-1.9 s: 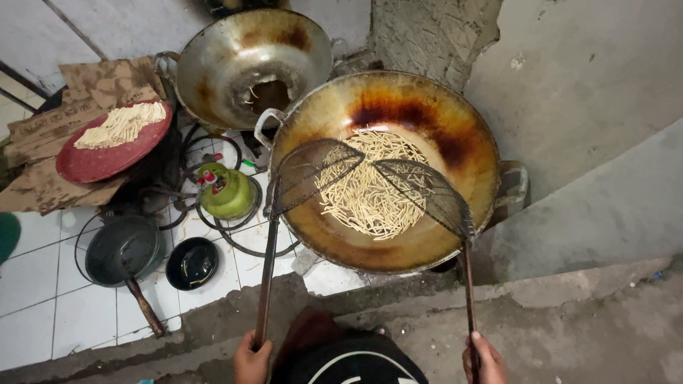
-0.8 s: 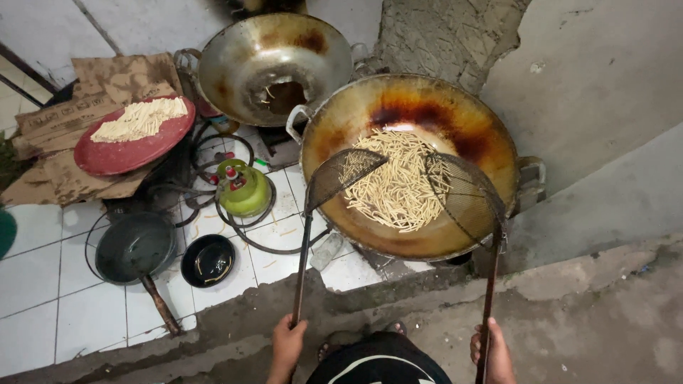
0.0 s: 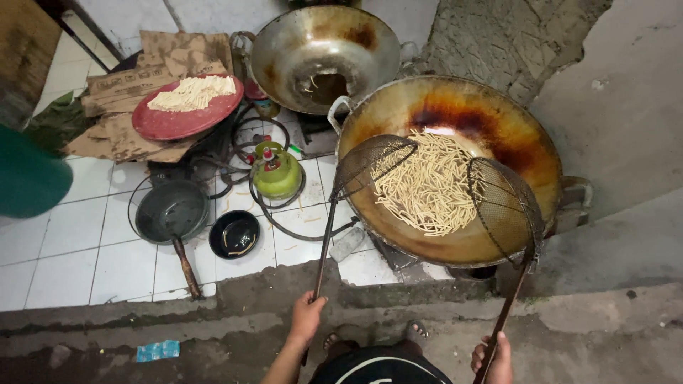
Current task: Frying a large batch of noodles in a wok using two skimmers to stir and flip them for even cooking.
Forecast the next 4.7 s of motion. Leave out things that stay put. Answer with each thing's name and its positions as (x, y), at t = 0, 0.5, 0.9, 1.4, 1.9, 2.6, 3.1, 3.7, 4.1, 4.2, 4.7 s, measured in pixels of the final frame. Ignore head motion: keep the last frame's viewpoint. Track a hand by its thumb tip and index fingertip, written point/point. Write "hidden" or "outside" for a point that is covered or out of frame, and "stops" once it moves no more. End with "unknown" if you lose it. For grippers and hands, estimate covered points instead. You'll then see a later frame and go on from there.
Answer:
wire skimmer with broad wooden handle: (527, 241) (532, 242) (537, 243) (543, 240) (551, 238) stops
left hand: (324, 298)/(325, 301) (331, 299)/(328, 303) (334, 299)/(330, 305) stops
right hand: (503, 331)/(483, 340) (515, 338)/(498, 350) (521, 341)/(505, 352) (529, 337)/(509, 349) (531, 337)/(509, 345) (532, 334)/(501, 337) (532, 334)/(507, 344) stops

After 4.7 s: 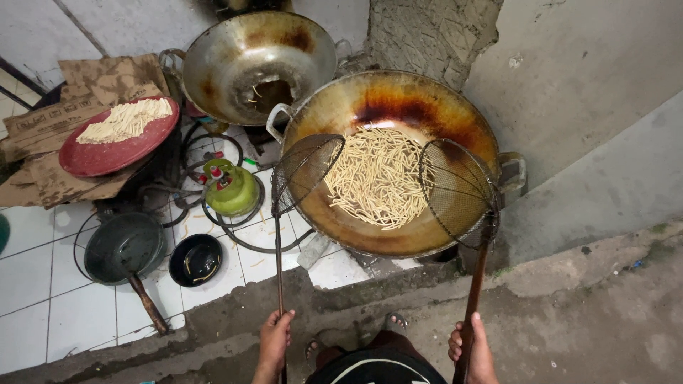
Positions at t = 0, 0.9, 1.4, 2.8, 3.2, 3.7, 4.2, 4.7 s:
wire skimmer with broad wooden handle: (486, 217) (489, 216) (490, 217) (493, 218) (494, 218) (494, 218) (491, 213) (491, 184)
left hand: (291, 312)/(289, 318) (290, 312)/(288, 317) (290, 311)/(289, 317) (290, 311)/(286, 319) (290, 311)/(287, 318) (292, 309)/(289, 316) (295, 310)/(292, 318) (304, 306)/(302, 317)
right hand: (477, 311)/(458, 328) (480, 310)/(460, 327) (480, 310)/(460, 326) (482, 310)/(463, 326) (483, 309)/(462, 325) (483, 310)/(460, 321) (468, 308)/(464, 310) (480, 260)/(487, 267)

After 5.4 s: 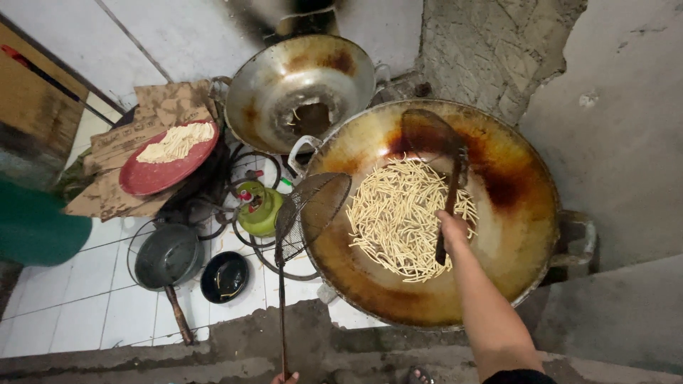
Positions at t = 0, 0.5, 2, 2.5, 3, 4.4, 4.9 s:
wire skimmer with thin handle: (285, 245) (282, 242) (285, 249) (282, 250) (278, 254) (277, 240) (270, 237)
wire skimmer with broad wooden handle: (455, 160) (418, 200) (468, 247) (442, 258) (425, 248) (431, 256) (443, 198)
batch of frying noodles: (409, 219) (408, 227) (410, 232) (406, 222) (409, 215) (387, 224) (402, 221)
left hand: (296, 359)/(293, 367) (296, 365)/(295, 375) (299, 366)/(288, 382) (300, 368)/(291, 383) (297, 369)/outside (270, 356)/(270, 359) (275, 360)/(273, 369)
right hand: (435, 211)/(440, 216) (448, 284)/(454, 268) (469, 326)/(475, 321) (465, 357)/(466, 355) (437, 318)/(442, 316) (429, 358)/(435, 350) (432, 269)/(445, 261)

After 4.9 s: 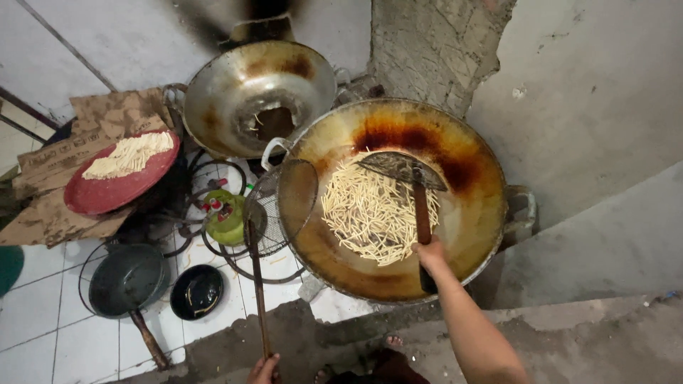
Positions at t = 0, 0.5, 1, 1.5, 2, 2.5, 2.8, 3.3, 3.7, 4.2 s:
wire skimmer with thin handle: (258, 235) (260, 233) (254, 233) (254, 235) (244, 236) (241, 236) (262, 239) (272, 235) (262, 238) (259, 241)
wire skimmer with broad wooden handle: (416, 182) (396, 201) (366, 191) (386, 200) (376, 216) (399, 228) (425, 231) (462, 247) (473, 251) (462, 256)
left hand: (278, 352)/(277, 362) (285, 347)/(284, 357) (286, 347)/(286, 355) (283, 348)/(280, 363) (277, 347)/(277, 358) (283, 350)/(280, 355) (280, 352)/(281, 352) (272, 357)/(271, 352) (261, 358)/(259, 355) (261, 357)/(260, 355)
right hand: (413, 246)/(423, 238) (421, 271)/(425, 257) (398, 258)/(404, 242) (413, 276)/(420, 262) (394, 282)/(399, 281) (420, 314)/(423, 310) (442, 328)/(445, 336) (474, 361)/(479, 356) (480, 372)/(478, 363) (458, 372)/(463, 367)

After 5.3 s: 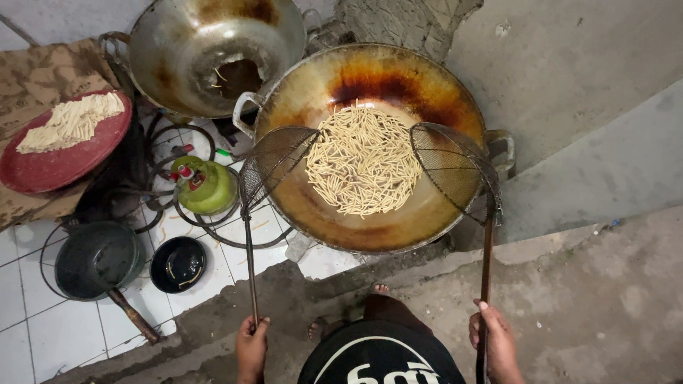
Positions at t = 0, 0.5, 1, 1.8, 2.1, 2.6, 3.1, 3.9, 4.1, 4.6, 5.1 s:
wire skimmer with broad wooden handle: (485, 197) (495, 199) (493, 194) (493, 195) (494, 195) (493, 193) (496, 192) stops
left hand: (267, 319)/(265, 319) (265, 315)/(264, 318) (266, 316)/(265, 317) (274, 306)/(275, 305) (275, 306)/(274, 306) stops
right hand: (483, 302)/(473, 299) (480, 296)/(468, 300) (477, 294)/(465, 299) (478, 293)/(466, 298) (477, 292)/(465, 297) (475, 290)/(463, 294) (476, 287)/(464, 292) stops

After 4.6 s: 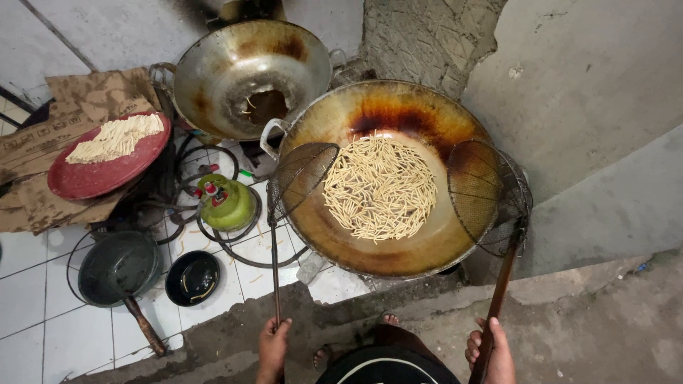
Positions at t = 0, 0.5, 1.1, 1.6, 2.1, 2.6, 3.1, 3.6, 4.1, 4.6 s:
wire skimmer with thin handle: (276, 213) (276, 214) (276, 213) (277, 213) (277, 214) (280, 211) (269, 209) (274, 203) (284, 196) (280, 205)
wire skimmer with broad wooden handle: (515, 223) (515, 223) (516, 223) (516, 223) (505, 224) (464, 166) (407, 136) (444, 150) (432, 164) (464, 181)
left hand: (288, 320)/(289, 321) (287, 319)/(289, 322) (287, 319)/(287, 321) (288, 319)/(288, 321) (288, 319)/(289, 322) (293, 317)/(291, 320) (295, 321)/(289, 323) (299, 317)/(294, 317) (303, 306)/(297, 309) (302, 322)/(296, 323)
right hand: (493, 317)/(478, 321) (493, 316)/(476, 321) (493, 315)/(478, 320) (493, 315)/(478, 321) (484, 315)/(482, 318) (454, 219)/(454, 221) (404, 188)/(409, 188) (449, 204)/(455, 197) (455, 221)/(453, 223) (474, 232)/(473, 234)

